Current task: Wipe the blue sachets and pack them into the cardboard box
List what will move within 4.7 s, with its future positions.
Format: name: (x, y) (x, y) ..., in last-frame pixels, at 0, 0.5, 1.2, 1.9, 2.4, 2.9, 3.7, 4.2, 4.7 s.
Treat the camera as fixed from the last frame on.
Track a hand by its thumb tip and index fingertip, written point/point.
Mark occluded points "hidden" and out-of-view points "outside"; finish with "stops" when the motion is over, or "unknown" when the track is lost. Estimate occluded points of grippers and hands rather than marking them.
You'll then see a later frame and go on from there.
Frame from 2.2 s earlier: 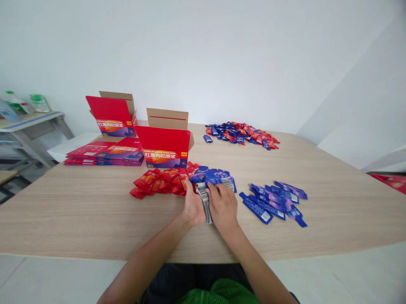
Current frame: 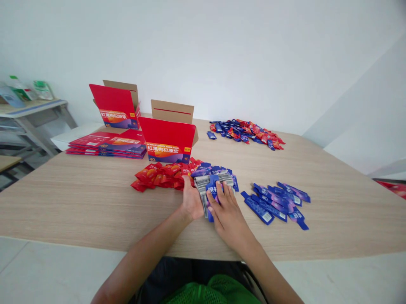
grey striped cloth: (206, 191) (207, 200) (210, 201) (228, 193) (221, 188) (218, 213) (208, 190) (213, 191) (216, 200)
blue sachet: (212, 194) (212, 181) (216, 190) (206, 183) (203, 196) (220, 175) (230, 179) hidden hidden
blue sachet: hidden hidden hidden hidden hidden hidden hidden (263, 189) (227, 179)
left hand: (185, 175)/(219, 176) (190, 174)/(219, 174) (190, 175)/(225, 178) (190, 178)/(221, 179) (185, 175)/(218, 175) (199, 177)/(233, 187) (179, 169)/(210, 165) (185, 170)/(216, 168) (195, 177)/(226, 181)
right hand: (213, 208)/(205, 192) (211, 191)/(201, 179) (224, 212)/(210, 196) (198, 202)/(204, 178) (200, 219)/(202, 197) (222, 180)/(219, 170) (233, 176)/(231, 171) (263, 186)/(260, 188) (227, 183)/(224, 184)

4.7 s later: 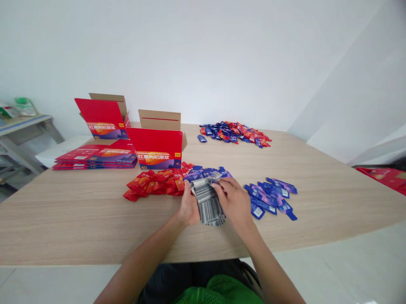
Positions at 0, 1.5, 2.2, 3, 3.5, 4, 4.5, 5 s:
grey striped cloth: (208, 202) (221, 194) (213, 189) (218, 187) (209, 194) (206, 185) (200, 202) (200, 197)
blue sachet: (216, 180) (195, 183) (198, 207) (195, 198) (206, 212) (200, 203) (208, 180) (209, 202)
left hand: (186, 181)/(216, 182) (181, 182)/(204, 176) (180, 180)/(213, 180) (180, 179)/(207, 176) (183, 182)/(217, 185) (181, 179)/(213, 179) (181, 179)/(211, 178) (183, 180)/(214, 181)
right hand: (216, 184)/(215, 185) (189, 195)/(192, 178) (190, 226)/(196, 201) (180, 214)/(192, 185) (187, 236)/(200, 196) (187, 216)/(197, 188) (203, 188)/(201, 177) (207, 195)/(203, 186)

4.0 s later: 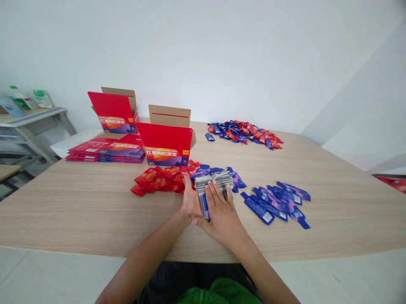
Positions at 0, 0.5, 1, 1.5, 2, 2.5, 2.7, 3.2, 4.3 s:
grey striped cloth: (214, 185) (207, 202) (208, 196) (213, 205) (205, 191) (211, 191) (211, 194) (207, 203) (213, 207)
blue sachet: (208, 203) (217, 180) (217, 203) (220, 181) (213, 183) (217, 189) (217, 188) (216, 187) (220, 181)
right hand: (195, 215)/(205, 188) (211, 187)/(209, 176) (215, 195)/(212, 186) (217, 184)/(222, 171) (206, 196)/(207, 184) (193, 223)/(211, 189) (197, 210)/(213, 181) (214, 191)/(220, 177) (221, 191)/(224, 175)

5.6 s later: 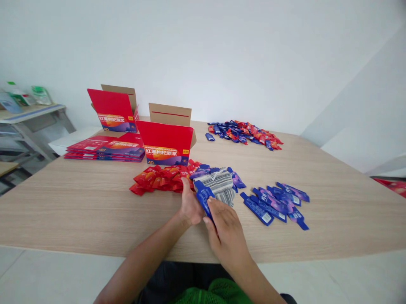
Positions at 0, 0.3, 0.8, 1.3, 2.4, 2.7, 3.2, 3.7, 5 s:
grey striped cloth: (219, 187) (233, 193) (220, 185) (204, 196) (213, 208) (210, 203) (213, 187) (209, 188) (215, 194)
blue sachet: (206, 199) (205, 186) (207, 195) (213, 185) (223, 178) (219, 187) (211, 205) (242, 173) hidden
left hand: (184, 179)/(217, 180) (188, 181)/(218, 180) (185, 178)/(221, 180) (186, 176)/(219, 178) (194, 182)/(228, 188) (188, 178)/(224, 181) (182, 174)/(217, 173) (180, 171)/(208, 168) (189, 174)/(218, 175)
right hand: (207, 219)/(205, 200) (199, 201)/(204, 183) (201, 218)/(207, 192) (209, 194)/(211, 185) (221, 187)/(223, 174) (219, 197)/(215, 188) (219, 225)/(209, 209) (246, 170)/(244, 169) (268, 184)/(262, 181)

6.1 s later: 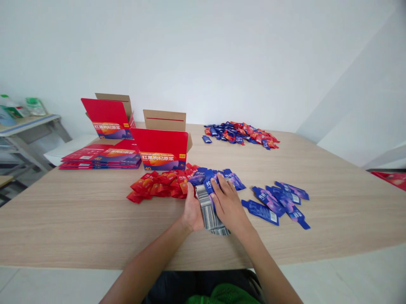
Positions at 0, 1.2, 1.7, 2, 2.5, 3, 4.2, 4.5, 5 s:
grey striped cloth: (209, 210) (212, 192) (214, 192) (223, 200) (214, 192) (211, 195) (210, 189) (213, 193) (225, 203)
blue sachet: (212, 185) (206, 188) (208, 204) (205, 218) (213, 232) (224, 251) (207, 218) (208, 218) (204, 193)
left hand: (191, 183)/(220, 184) (185, 184)/(216, 180) (183, 183)/(218, 183) (188, 185)/(222, 185) (180, 183)/(209, 177) (179, 179)/(211, 176) (180, 179)/(213, 178) (187, 180)/(219, 185) (191, 183)/(217, 181)
right hand: (214, 195)/(210, 179) (197, 209)/(202, 185) (205, 229)/(203, 206) (193, 230)/(200, 203) (205, 223)/(199, 197) (222, 230)/(213, 202) (199, 236)/(199, 202) (203, 233)/(200, 201) (203, 198)/(199, 181)

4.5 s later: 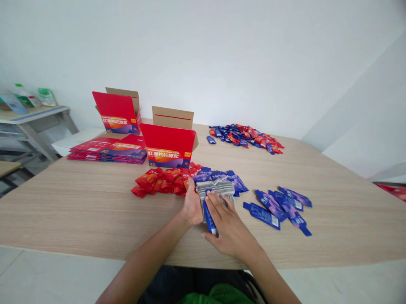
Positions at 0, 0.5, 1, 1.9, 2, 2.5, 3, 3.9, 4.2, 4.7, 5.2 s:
grey striped cloth: (216, 193) (227, 203) (215, 188) (218, 193) (223, 200) (213, 209) (209, 201) (209, 198) (208, 199) (211, 205) (224, 193)
blue sachet: (210, 216) (208, 191) (200, 210) (199, 203) (202, 202) (216, 188) (215, 194) (217, 196) (217, 187) (218, 181) (203, 183)
left hand: (191, 178)/(222, 185) (194, 181)/(221, 181) (182, 177)/(213, 175) (187, 180)/(213, 176) (190, 181)/(217, 180) (192, 181)/(226, 184) (188, 179)/(223, 182) (187, 179)/(222, 181) (190, 179)/(223, 181) (189, 180)/(223, 183) (188, 182)/(214, 183)
right hand: (204, 231)/(203, 199) (206, 197)/(203, 179) (194, 224)/(197, 197) (199, 222)/(200, 199) (200, 219)/(201, 196) (213, 198)/(210, 181) (214, 208)/(214, 190) (214, 212)/(211, 193) (214, 199)/(211, 181) (217, 190)/(229, 176) (206, 206)/(200, 187)

